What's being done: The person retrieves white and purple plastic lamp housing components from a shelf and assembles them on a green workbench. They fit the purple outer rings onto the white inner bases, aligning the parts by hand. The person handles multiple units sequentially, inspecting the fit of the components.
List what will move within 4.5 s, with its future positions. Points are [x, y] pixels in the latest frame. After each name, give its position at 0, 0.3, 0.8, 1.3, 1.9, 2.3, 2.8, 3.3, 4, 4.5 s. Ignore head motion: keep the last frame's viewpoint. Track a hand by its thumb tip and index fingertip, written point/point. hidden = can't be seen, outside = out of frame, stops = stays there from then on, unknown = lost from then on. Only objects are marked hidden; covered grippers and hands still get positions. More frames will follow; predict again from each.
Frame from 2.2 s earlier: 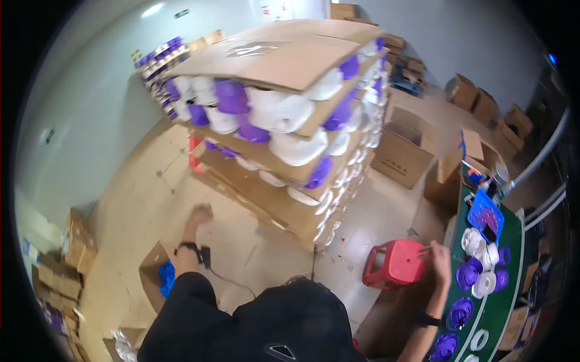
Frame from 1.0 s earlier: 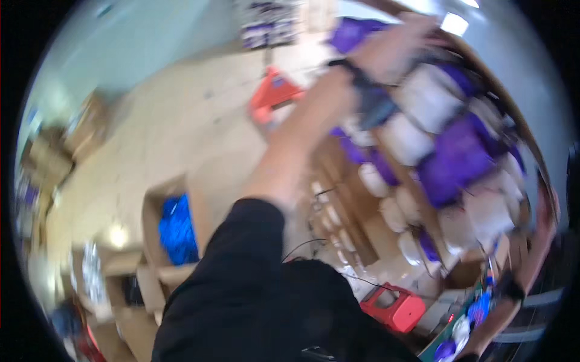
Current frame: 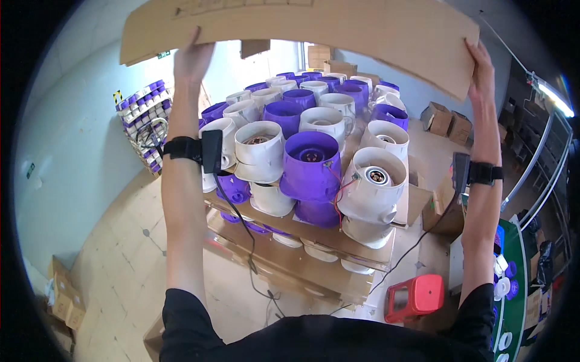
flattened cardboard sheet: [304, 23] [142, 49] [116, 253] [137, 305] [124, 282] [119, 299] [133, 317] [135, 334] [135, 334] hidden
left hand: [190, 30]/[193, 19] [105, 76]/[105, 62] [145, 324]/[146, 322] [180, 359]/[180, 353] [112, 289]/[111, 288] [103, 321]/[104, 325] [218, 325]/[220, 327] [210, 302]/[210, 305] [242, 341]/[243, 345] [295, 311]/[297, 314]
right hand: [468, 40]/[460, 31] outside [77, 244]/[68, 233] [127, 267]/[121, 261] [175, 240]/[182, 246] [136, 268]/[139, 272] [144, 309]/[144, 308] [153, 329]/[152, 327] [167, 303]/[170, 303] outside

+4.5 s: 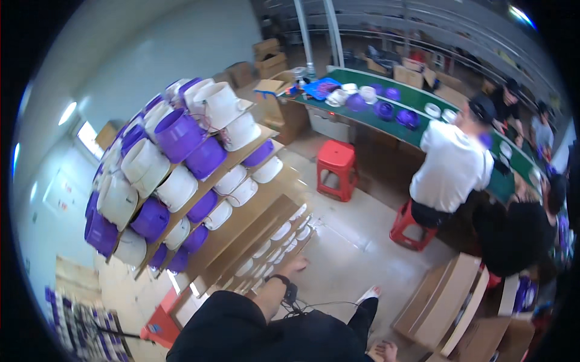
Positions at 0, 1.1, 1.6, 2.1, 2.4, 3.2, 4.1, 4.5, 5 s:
white housing base with motor: [222, 114] [179, 151] [190, 152] [199, 156] [212, 162] [215, 133] [379, 147] [393, 142] [403, 134]
white plastic ring: [212, 100] [161, 139] [170, 146] [179, 155] [191, 141] [216, 124] [390, 146] [402, 147] [409, 133]
purple housing base with motor: [183, 142] [150, 192] [161, 184] [173, 176] [181, 171] [182, 152] [337, 126] [375, 128] [380, 117]
purple plastic ring: [174, 129] [134, 178] [144, 170] [156, 160] [165, 154] [171, 142] [332, 120] [376, 125] [381, 111]
left hand: [306, 264]/[310, 264] [152, 169]/[145, 154] [200, 133]/[196, 133] [217, 112]/[209, 108] [178, 168]/[173, 163] [193, 163]/[188, 155] [339, 127]/[334, 124] [373, 133]/[373, 132] [353, 124]/[355, 124]
right hand: [385, 342]/[382, 339] [198, 132]/[189, 130] [209, 157]/[201, 154] [216, 166]/[204, 153] [230, 116]/[226, 116] [256, 105]/[252, 103] [383, 137]/[386, 139] [391, 138]/[394, 140] [400, 133]/[408, 130]

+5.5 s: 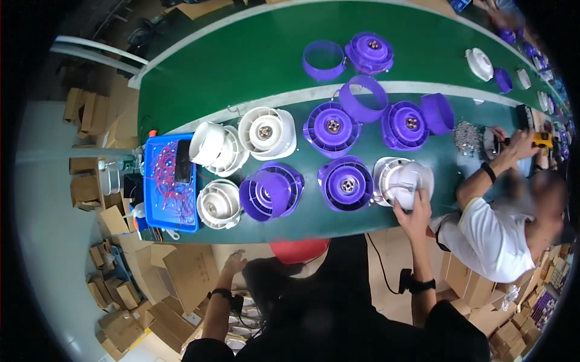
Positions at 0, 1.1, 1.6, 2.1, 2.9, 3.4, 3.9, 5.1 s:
white housing base with motor: [396, 181] [434, 180] [419, 176] [412, 161] [269, 54] [287, 52] stops
white plastic ring: [411, 185] [422, 192] [418, 205] [418, 202] [255, 36] [208, 73] [199, 93] [199, 93]
purple plastic ring: [438, 113] [438, 113] [438, 113] [438, 113] [438, 113] [438, 113] [438, 113] [251, 176]
left hand: [246, 259]/[244, 250] [276, 279]/[293, 268] [282, 254]/[294, 245] [306, 242]/[313, 241] [317, 235]/[322, 236] [316, 235]/[322, 237] [311, 234]/[318, 234] [251, 222]/[238, 219]
right hand: [397, 201]/[412, 191] [414, 203]/[426, 194] [404, 218]/[411, 210] [396, 195]/[399, 193] [269, 63]/[272, 47] [219, 86]/[212, 70] [366, 77]/[367, 59] [297, 199]/[279, 181]

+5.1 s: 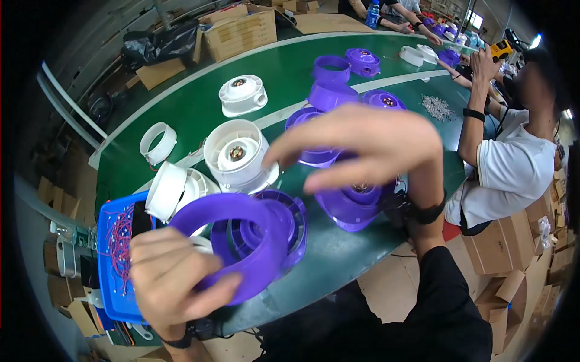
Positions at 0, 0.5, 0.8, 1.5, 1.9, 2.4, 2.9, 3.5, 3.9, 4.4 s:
purple plastic ring: [227, 246] [177, 269] [177, 274] [175, 269] [210, 204] [332, 136] [322, 102] outside outside [439, 27]
purple plastic ring: [333, 96] [325, 101] [290, 96] [301, 123] [290, 117] stops
left hand: [239, 274]/[212, 268] [171, 257]/[152, 254] [151, 262]/[138, 257] [152, 251]/[145, 244] [144, 229]/[141, 203] [170, 196]/[167, 176] [178, 214]/[170, 192] [195, 149]/[181, 115] unknown
right hand: [311, 186]/[272, 160] [355, 106]/[356, 100] [327, 101]/[321, 78] [336, 127]/[339, 124] [338, 109]/[338, 101] [357, 153]/[350, 133] [320, 144]/[317, 129] [291, 138]/[293, 126] [361, 130]/[367, 120] [387, 203]/[397, 197]

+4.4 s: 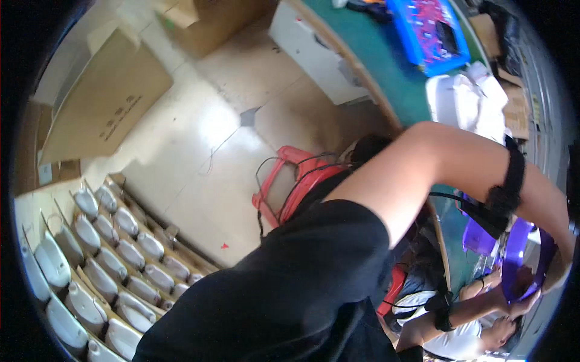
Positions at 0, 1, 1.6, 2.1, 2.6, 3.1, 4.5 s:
purple plastic ring: [528, 261] [504, 236] [511, 195] [520, 195] [516, 195] [519, 190] [531, 186]
left hand: [550, 263]/[555, 244] [516, 257]/[526, 240] [528, 202]/[531, 183] [531, 199]/[538, 189] [529, 209]/[538, 202] [535, 205]/[539, 195] [547, 201]/[551, 176]
right hand: [510, 256]/[508, 259] [521, 274]/[523, 262] [522, 228]/[530, 222] [538, 202]/[536, 214] [534, 203]/[533, 214] [540, 202]/[538, 208] [555, 202]/[542, 207]

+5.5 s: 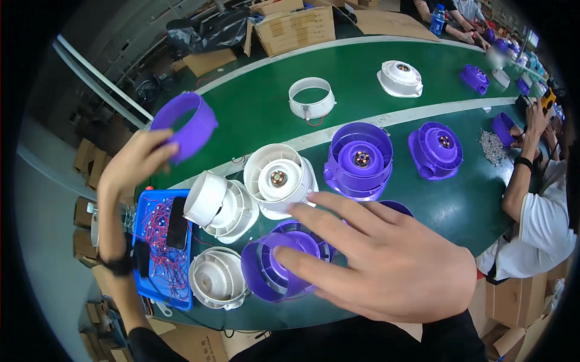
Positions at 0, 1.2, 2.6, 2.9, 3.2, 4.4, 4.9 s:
purple housing base with motor: [391, 212] [391, 212] [391, 212] [391, 212] [391, 212] [391, 212] [353, 240]
purple plastic ring: [397, 207] [397, 207] [397, 207] [397, 207] [397, 207] [405, 118] [378, 108]
purple plastic ring: [184, 127] [205, 134] stops
purple housing base with motor: [436, 150] [430, 149] [270, 106] [252, 104] stops
left hand: [175, 149]/[171, 154] [166, 250]/[171, 216] [141, 254]/[132, 220] [144, 248]/[137, 213] [149, 250]/[145, 213] [218, 275]/[223, 237] [337, 303]/[367, 266]
right hand: [326, 280]/[292, 252] [424, 163]/[428, 164] [247, 125]/[244, 119] [223, 137]/[225, 127] [273, 210]/[285, 199] [519, 127]/[426, 80] [453, 46]/[364, 27]

